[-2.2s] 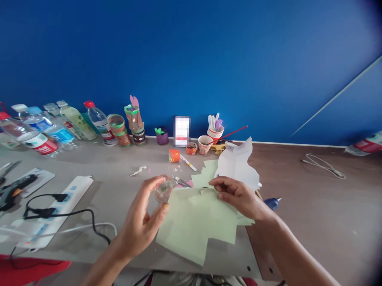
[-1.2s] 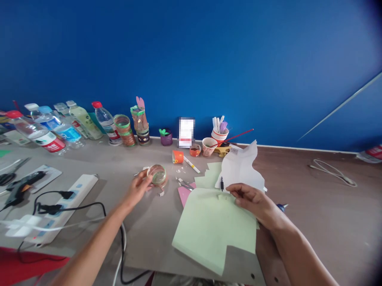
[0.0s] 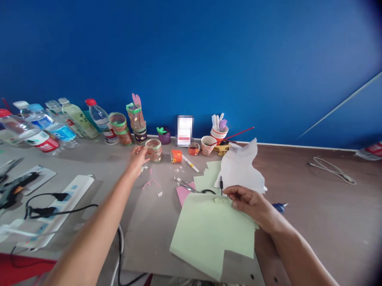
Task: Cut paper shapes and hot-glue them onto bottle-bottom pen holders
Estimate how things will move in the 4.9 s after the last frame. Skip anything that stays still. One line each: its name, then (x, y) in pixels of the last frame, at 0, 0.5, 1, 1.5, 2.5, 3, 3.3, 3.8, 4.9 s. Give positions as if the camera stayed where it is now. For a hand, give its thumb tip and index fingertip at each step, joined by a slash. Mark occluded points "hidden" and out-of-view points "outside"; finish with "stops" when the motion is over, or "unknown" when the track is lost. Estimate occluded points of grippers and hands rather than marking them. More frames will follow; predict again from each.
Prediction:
light green paper sheet: (214, 230) (206, 226) (186, 174) (180, 170) (172, 198) (161, 211) (159, 220) (171, 214) (184, 181)
black-handled scissors: (192, 188) (192, 188) (192, 188) (202, 198) (207, 193) (217, 189) (211, 186) (209, 193) (215, 189)
left hand: (149, 146)/(147, 148) (160, 177)/(168, 179) (168, 180)/(171, 178) (166, 176)/(167, 171) (158, 202)/(159, 184) (151, 202)/(157, 180) (151, 198)/(164, 175) (170, 191)/(183, 176) (180, 187)/(180, 191)
right hand: (229, 202)/(223, 194) (222, 197)/(216, 188) unknown

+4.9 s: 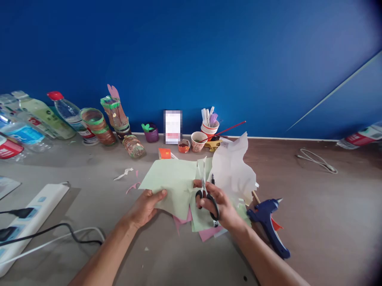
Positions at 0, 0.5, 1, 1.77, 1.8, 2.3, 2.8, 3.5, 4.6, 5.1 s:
light green paper sheet: (172, 184) (173, 186) (174, 187) (180, 187) (181, 186) (174, 182) (174, 183) (178, 185) stops
black-handled scissors: (205, 193) (221, 180) (206, 192) (212, 188) (212, 188) (200, 219) (182, 218) (181, 219) (180, 216) (181, 215)
right hand: (200, 200)/(195, 185) (210, 183)/(215, 174) (206, 194)/(197, 188) (209, 190)/(203, 186) (209, 190)/(203, 186) (206, 225)/(189, 220) (177, 226)/(176, 230) (172, 228)/(175, 231) (173, 222)/(178, 226) (172, 221)/(177, 225)

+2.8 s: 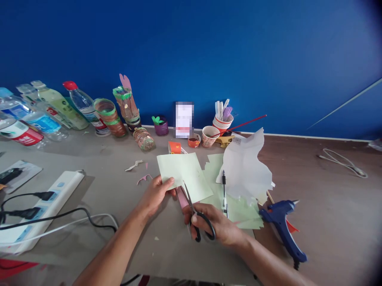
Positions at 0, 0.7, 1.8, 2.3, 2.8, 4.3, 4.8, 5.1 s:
light green paper sheet: (184, 176) (189, 179) (192, 180) (192, 179) (190, 179) (196, 182) stops
left hand: (175, 178)/(177, 183) (181, 183)/(179, 187) (184, 186)/(181, 188) (184, 185)/(180, 186) (184, 185)/(181, 186) (189, 192)/(186, 193) stops
right hand: (190, 219)/(187, 222) (184, 221)/(186, 223) (184, 215)/(188, 219) (183, 214)/(187, 218) (184, 214)/(188, 220) (187, 210)/(188, 215) stops

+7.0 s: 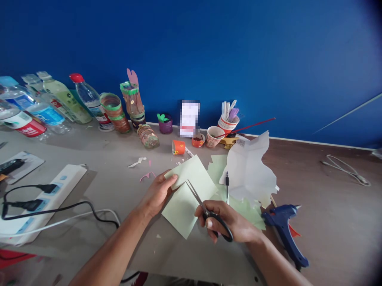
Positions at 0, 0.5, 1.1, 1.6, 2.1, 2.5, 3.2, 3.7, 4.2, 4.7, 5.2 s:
light green paper sheet: (189, 193) (183, 200) (186, 196) stops
black-handled scissors: (207, 211) (206, 211) (205, 211) (201, 210) (198, 210) (197, 209) stops
left hand: (179, 175)/(184, 171) (178, 174)/(183, 171) (180, 175)/(184, 173) (178, 173)/(182, 171) (183, 178)/(184, 178) (183, 178)/(184, 178) (182, 177)/(184, 178) (182, 178)/(183, 178) (182, 179)/(184, 180) (180, 180)/(173, 187) (182, 183)/(174, 192)
right hand: (205, 221)/(198, 220) (205, 223)/(198, 222) (205, 224)/(196, 222) (199, 222)/(194, 217) (194, 221)/(192, 216) (191, 220)/(192, 216) (188, 219)/(189, 217) (187, 222)/(189, 218) (188, 220)/(190, 216) (188, 219)/(188, 215) (184, 219)/(187, 213)

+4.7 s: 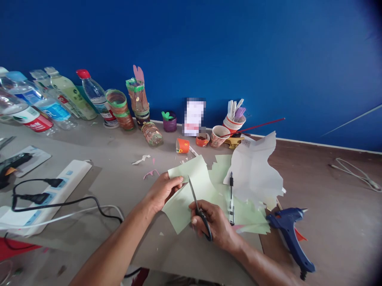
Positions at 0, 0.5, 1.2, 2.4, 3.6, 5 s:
light green paper sheet: (190, 192) (191, 193) (188, 197) (189, 202) (189, 209) (190, 220)
black-handled scissors: (198, 209) (199, 208) (199, 209) (200, 206) (202, 204) (219, 203)
left hand: (184, 179)/(178, 186) (186, 182)/(178, 190) (186, 183)/(179, 190) (190, 186)/(183, 195) (193, 190)/(187, 195) (197, 192)/(195, 187)
right hand: (192, 218)/(191, 214) (188, 217)/(191, 212) (187, 222)/(192, 215) (191, 218)/(193, 211) (193, 213)/(194, 210) (220, 210)/(201, 192)

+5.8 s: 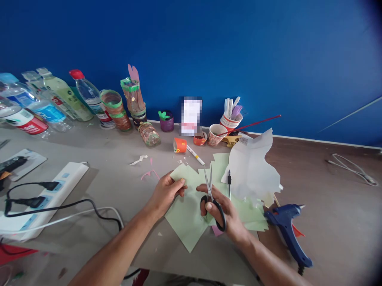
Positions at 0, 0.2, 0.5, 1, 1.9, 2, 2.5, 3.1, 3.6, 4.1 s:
black-handled scissors: (211, 199) (205, 202) (203, 204) (203, 204) (203, 204) (203, 204) (203, 204) (202, 204) (201, 205) (206, 202)
left hand: (187, 179)/(186, 182) (187, 180)/(186, 183) (188, 181)/(188, 183) (192, 185)/(189, 190) (192, 185)/(190, 190) (192, 185)/(190, 189) (191, 185)/(189, 190) (186, 178)/(188, 178) (185, 179)/(184, 183) (183, 175)/(181, 178)
right hand: (206, 204)/(198, 191) (198, 208)/(196, 201) (195, 212)/(194, 195) (195, 212)/(194, 199) (194, 211)/(194, 203) (194, 211)/(194, 203) (194, 211)/(193, 202) (194, 212)/(194, 205) (193, 214)/(193, 207) (198, 208)/(196, 199)

